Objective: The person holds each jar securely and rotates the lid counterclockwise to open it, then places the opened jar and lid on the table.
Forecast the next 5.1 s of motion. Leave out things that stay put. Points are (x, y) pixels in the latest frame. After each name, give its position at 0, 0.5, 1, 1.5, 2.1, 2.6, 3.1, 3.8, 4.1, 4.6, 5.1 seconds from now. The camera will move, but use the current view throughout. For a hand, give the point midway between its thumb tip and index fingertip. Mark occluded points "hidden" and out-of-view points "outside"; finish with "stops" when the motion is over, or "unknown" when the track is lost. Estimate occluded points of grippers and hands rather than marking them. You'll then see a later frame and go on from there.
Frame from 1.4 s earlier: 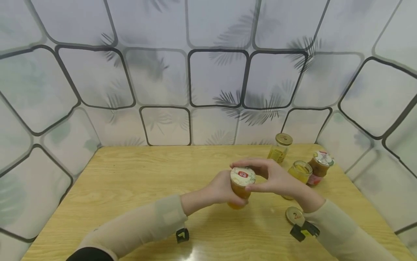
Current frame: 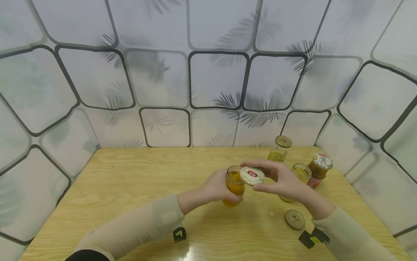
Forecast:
glass jar of orange fruit: (233, 187) (233, 182) (232, 179) (234, 178) (235, 178) (235, 181) (236, 181) (240, 180) (242, 180) (244, 181) (246, 180)
white lid with red logo: (252, 175) (259, 179) (257, 190) (253, 203) (251, 212) (250, 218) (250, 221) stops
left hand: (242, 190) (241, 185) (240, 182) (241, 181) (242, 180) (243, 181) (243, 183) (247, 181) (248, 180) (251, 182) (253, 183)
right hand: (248, 174) (254, 178) (252, 189) (249, 202) (246, 212) (246, 219) stops

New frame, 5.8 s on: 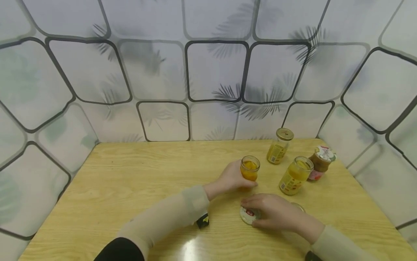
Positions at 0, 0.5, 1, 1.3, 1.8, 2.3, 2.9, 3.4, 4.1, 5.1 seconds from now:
right hand: (246, 214) (246, 213) (246, 213) (246, 213) (246, 213) (245, 213) (246, 213) (258, 192) (294, 154) (323, 145)

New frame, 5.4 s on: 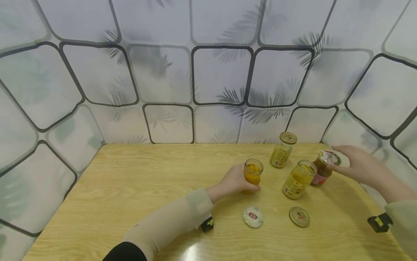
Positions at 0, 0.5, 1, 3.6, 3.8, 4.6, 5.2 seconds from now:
jar of brown fruit with pink label: (323, 170) (323, 170) (321, 169) hidden (320, 160) (326, 135) (312, 137)
colourful patterned lid: (330, 158) (330, 158) (327, 157) hidden (327, 148) (339, 118) (321, 115)
right hand: (328, 157) (327, 160) (321, 165) unknown

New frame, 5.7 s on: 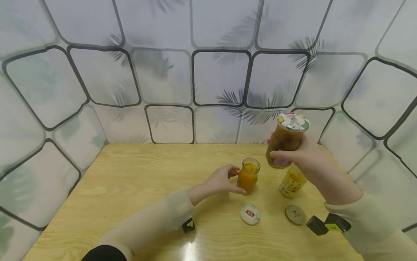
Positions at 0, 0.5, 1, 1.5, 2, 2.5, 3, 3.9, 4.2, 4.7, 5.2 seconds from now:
jar of brown fruit with pink label: (285, 142) (270, 150) (255, 159) (243, 165) (235, 169) (231, 172) (231, 165) stops
colourful patterned lid: (293, 121) (275, 130) (259, 138) (245, 144) (239, 147) (233, 150) (235, 144) (230, 144) (229, 142) (216, 136) (203, 146)
left hand: (243, 180) (227, 164) (225, 133) (242, 133) (246, 141) (250, 152) (249, 147) (235, 145) (234, 142) (222, 137) (210, 147)
right hand: (271, 144) (256, 153) (243, 161) (231, 168) (224, 173) (219, 174) (221, 167) (219, 170) stops

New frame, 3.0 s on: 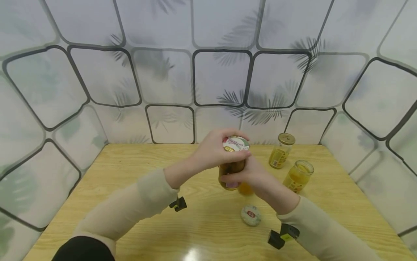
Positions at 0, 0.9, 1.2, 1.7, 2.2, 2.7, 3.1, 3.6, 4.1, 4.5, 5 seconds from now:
jar of brown fruit with pink label: (232, 166) (230, 166) (229, 165) (230, 165) (229, 165) (229, 164) (227, 163) (225, 165) (223, 167) (220, 171) (214, 174)
colourful patterned lid: (236, 144) (231, 145) (230, 142) (217, 137) (204, 147) (203, 171) (202, 192) (205, 205) (204, 213) stops
left hand: (250, 147) (236, 146) (235, 143) (223, 138) (211, 148) (207, 172) (206, 193) (208, 205) (207, 212) (204, 215) (204, 216)
right hand: (222, 168) (219, 171) (218, 172) (218, 170) (217, 171) (219, 169) (218, 167) (216, 169) (214, 172) (212, 174) (209, 177)

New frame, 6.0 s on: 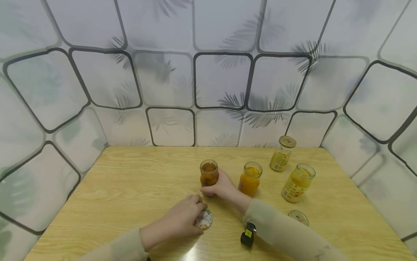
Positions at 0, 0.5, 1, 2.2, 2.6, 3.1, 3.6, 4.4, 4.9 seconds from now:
right hand: (204, 180) (200, 181) (199, 180) (199, 180) (199, 180) (199, 181) (200, 177) (201, 162) (210, 147)

